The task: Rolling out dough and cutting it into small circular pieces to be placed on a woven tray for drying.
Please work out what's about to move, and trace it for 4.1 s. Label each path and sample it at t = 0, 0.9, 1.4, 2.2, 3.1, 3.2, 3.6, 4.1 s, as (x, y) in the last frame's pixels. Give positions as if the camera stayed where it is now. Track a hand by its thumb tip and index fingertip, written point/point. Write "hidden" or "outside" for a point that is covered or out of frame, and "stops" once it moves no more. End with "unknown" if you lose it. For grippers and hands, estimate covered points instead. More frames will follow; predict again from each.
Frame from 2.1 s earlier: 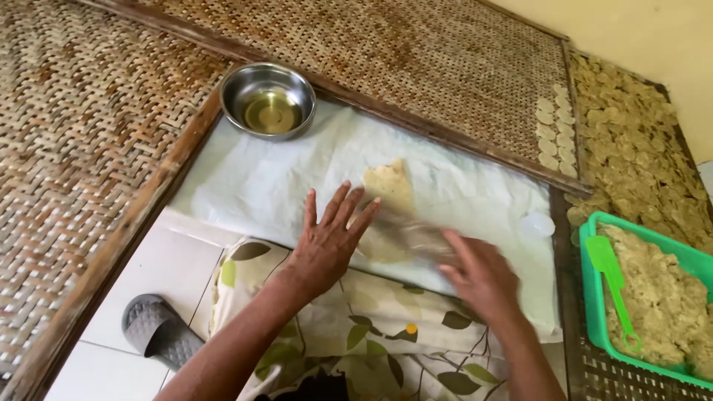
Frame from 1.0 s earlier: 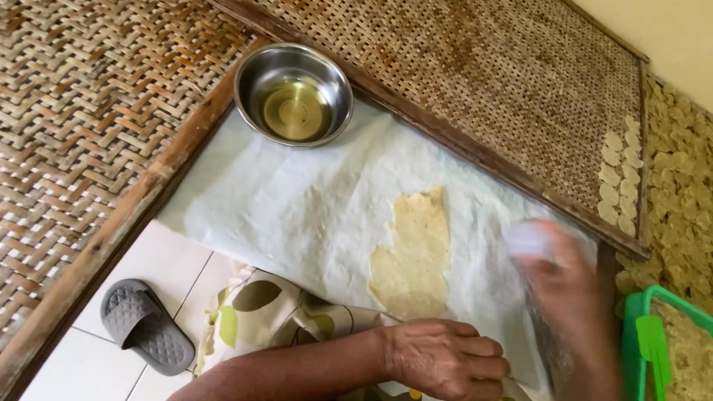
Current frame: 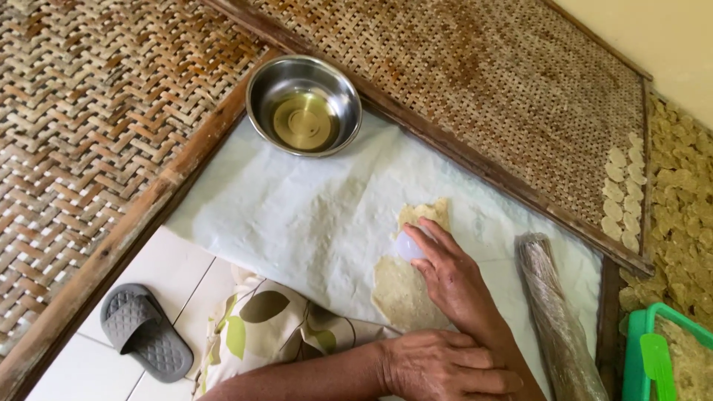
small round translucent plastic cutter: (410, 246) (414, 251) (463, 258) (444, 259) stops
left hand: (473, 400)/(502, 397) outside outside outside outside stops
right hand: (414, 262)/(406, 225) (416, 267)/(410, 231) (459, 278)/(461, 240) (443, 276)/(438, 242) stops

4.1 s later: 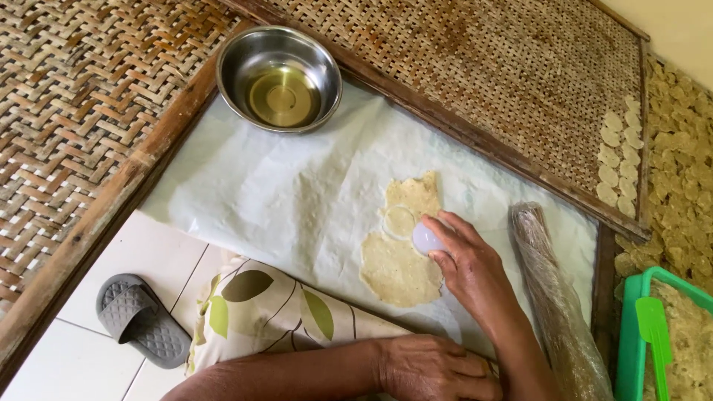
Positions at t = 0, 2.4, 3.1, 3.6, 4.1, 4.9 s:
small round translucent plastic cutter: (428, 237) (386, 247) (425, 264) (394, 244) (385, 240) (445, 284)
right hand: (431, 254)/(426, 217) (385, 272)/(376, 229) (424, 288)/(420, 247) (396, 268)/(386, 229) (386, 262)/(377, 225) (444, 305)/(446, 262)

